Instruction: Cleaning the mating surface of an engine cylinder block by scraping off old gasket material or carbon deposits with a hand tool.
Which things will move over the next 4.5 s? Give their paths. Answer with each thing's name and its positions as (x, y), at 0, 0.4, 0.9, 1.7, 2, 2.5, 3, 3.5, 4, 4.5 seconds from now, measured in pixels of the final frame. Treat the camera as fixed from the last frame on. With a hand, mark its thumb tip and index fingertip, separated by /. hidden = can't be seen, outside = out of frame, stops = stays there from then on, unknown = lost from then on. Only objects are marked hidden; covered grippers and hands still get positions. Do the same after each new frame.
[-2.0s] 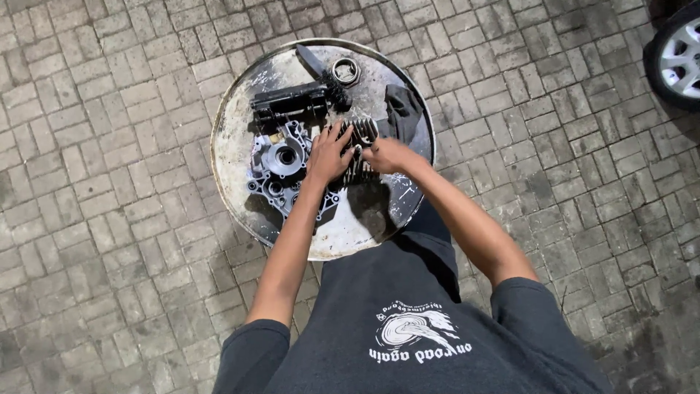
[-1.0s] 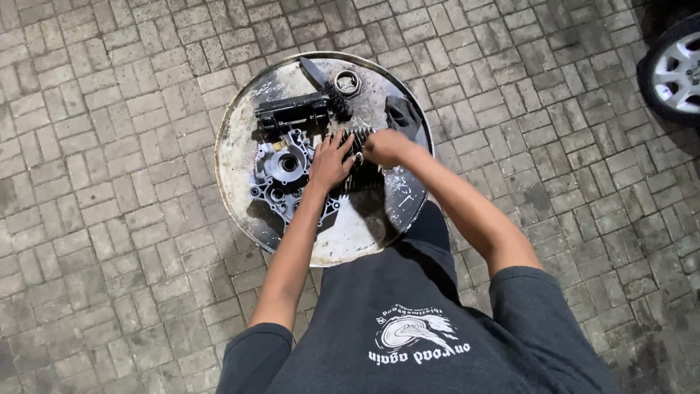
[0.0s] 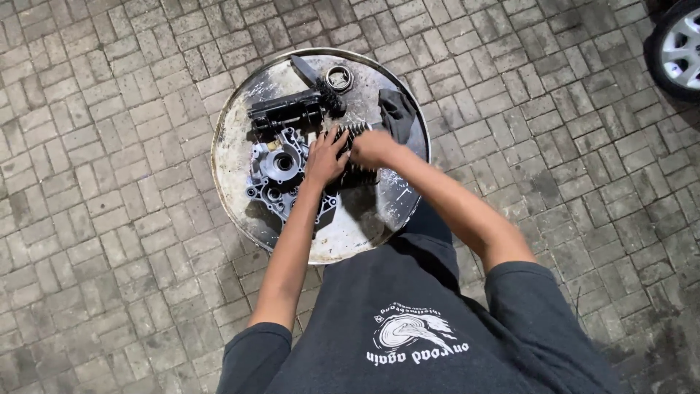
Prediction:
thin metal scraper tool: (362, 149) (368, 145) (370, 164) (367, 159) (373, 174) (374, 156) (370, 146) (396, 138) (381, 183) (372, 171)
right hand: (353, 158)/(362, 162) (368, 153)/(377, 162) (368, 168)/(374, 179) (367, 161)/(381, 162) (369, 173)/(380, 177) (370, 162)/(383, 168) (370, 156)/(381, 160) (387, 135)/(387, 155) (376, 177)/(380, 188) (368, 167)/(372, 176)

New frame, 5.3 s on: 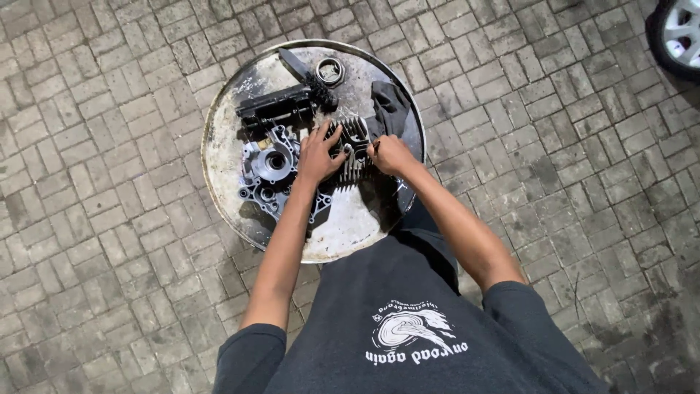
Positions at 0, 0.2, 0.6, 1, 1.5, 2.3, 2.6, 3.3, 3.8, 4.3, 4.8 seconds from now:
finned engine cylinder part: (345, 153) (346, 153) (346, 153) (345, 153) (348, 154) (350, 153) (350, 151) (363, 145) stops
thin metal scraper tool: (374, 147) (367, 170) (369, 165) (385, 155) (382, 196) (401, 199) (421, 192) (406, 140) (393, 111) (383, 120) (383, 138)
left hand: (346, 154)/(343, 127) (348, 154)/(343, 126) (348, 153)/(343, 126) (346, 153)/(342, 126) (347, 153)/(343, 126) (351, 153)/(347, 126) (359, 146)/(348, 124) (362, 150)/(364, 128) stops
right hand: (369, 145)/(375, 159) (363, 174)/(374, 181) (366, 173)/(373, 177) (375, 152)/(385, 164) (375, 197)/(383, 204) (391, 198)/(401, 209) (410, 183)/(408, 187) (395, 141)/(388, 140) (388, 115)/(384, 119) (380, 130)/(377, 131) (382, 145)/(380, 147)

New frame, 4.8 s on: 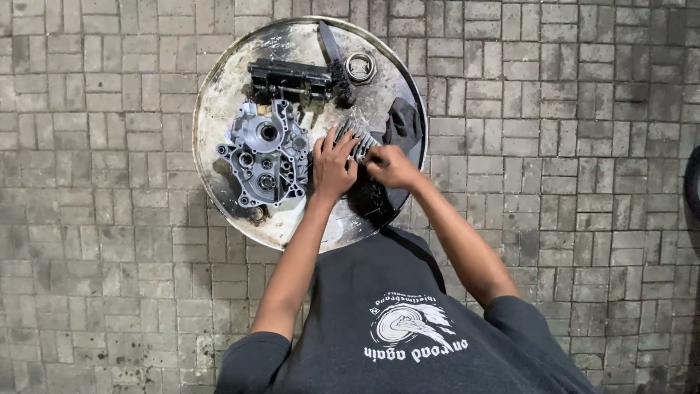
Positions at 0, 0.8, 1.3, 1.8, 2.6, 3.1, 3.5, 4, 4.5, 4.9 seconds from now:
thin metal scraper tool: (373, 160) (399, 174) (363, 177) (353, 188) (366, 178) (344, 193) (359, 168) (354, 167) (348, 176) (344, 174)
left hand: (348, 158)/(359, 139) (344, 153)/(344, 134) (342, 159)/(341, 137) (340, 162)/(337, 139) (342, 162)/(334, 142) (344, 165)/(335, 144) (340, 160)/(333, 143) (334, 155)/(332, 143) stops
right hand: (369, 167)/(367, 166) (388, 173)/(379, 172) (355, 180)/(354, 178) (346, 193)/(346, 190) (353, 183)/(354, 184) (337, 200)/(342, 195) (358, 172)/(357, 175) (348, 174)/(352, 175) (344, 184)/(347, 184) (341, 176)/(346, 174)

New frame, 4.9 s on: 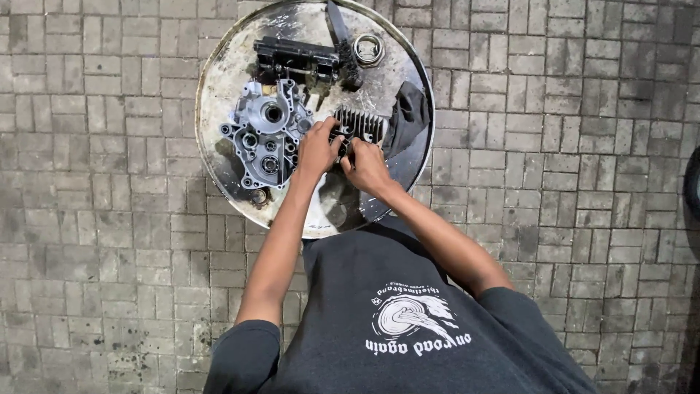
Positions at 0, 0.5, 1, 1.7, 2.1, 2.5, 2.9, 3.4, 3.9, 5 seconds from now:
thin metal scraper tool: (350, 156) (354, 157) (357, 144) (355, 143) (365, 133) (393, 146) (392, 151) (390, 142) (400, 156) (405, 157)
left hand: (342, 138)/(339, 125) (342, 138)/(339, 124) (343, 138)/(339, 125) (342, 138)/(339, 126) (341, 140)/(339, 127) (343, 140)/(340, 126) (346, 163)/(338, 131) stops
right hand: (347, 158)/(352, 157) (346, 167)/(348, 164) (348, 154)/(352, 154) (352, 147)/(356, 151) (353, 137)/(353, 140) (390, 147)/(389, 148) (383, 149)/(386, 150) (382, 141)/(381, 143) (385, 148)/(386, 154) (388, 148)/(391, 157)

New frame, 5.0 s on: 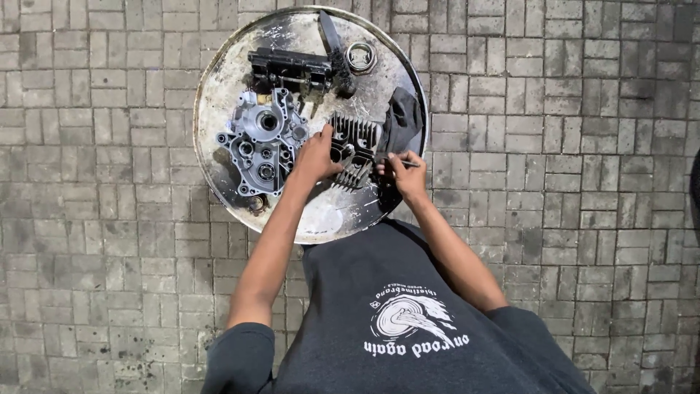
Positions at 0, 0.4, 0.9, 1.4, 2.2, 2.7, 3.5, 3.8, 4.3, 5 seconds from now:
thin metal scraper tool: (398, 162) (397, 161) (397, 157) (398, 157) (382, 155) (381, 155) (386, 155) (392, 167) (394, 162) (389, 161)

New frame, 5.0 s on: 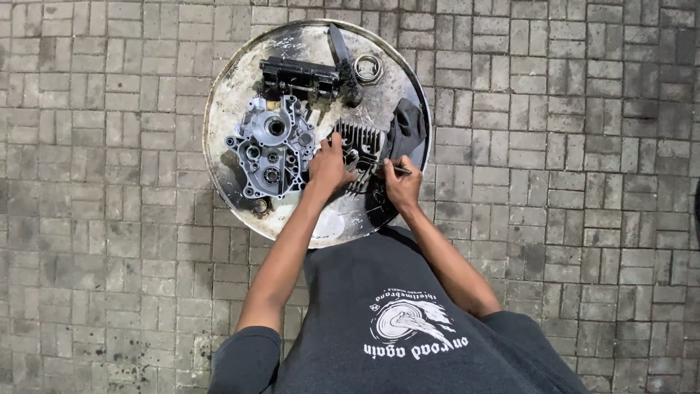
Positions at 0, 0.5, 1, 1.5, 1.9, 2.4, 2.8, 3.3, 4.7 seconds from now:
finned engine cylinder part: (354, 158) (355, 158) (356, 159) (355, 156) (355, 159) (355, 158) (355, 158) (359, 149) (361, 144)
thin metal scraper tool: (393, 167) (391, 166) (394, 162) (397, 162) (398, 166) (396, 166) (389, 170) (388, 171) (376, 163)
left hand: (357, 181)/(338, 146) (357, 181)/(338, 143) (355, 180)/(336, 143) (358, 180)/(337, 143) (356, 179)/(337, 144) (356, 180)/(338, 144) (357, 182)/(338, 144) (348, 169)/(349, 131) (347, 168)/(353, 127)
right hand: (386, 159)/(387, 170) (385, 159)/(390, 170) (385, 155)/(391, 166) (387, 154)/(393, 166) (389, 156)/(394, 167) (389, 156)/(394, 168) (378, 160)/(380, 171) (373, 163)/(378, 170) (370, 166)/(377, 170)

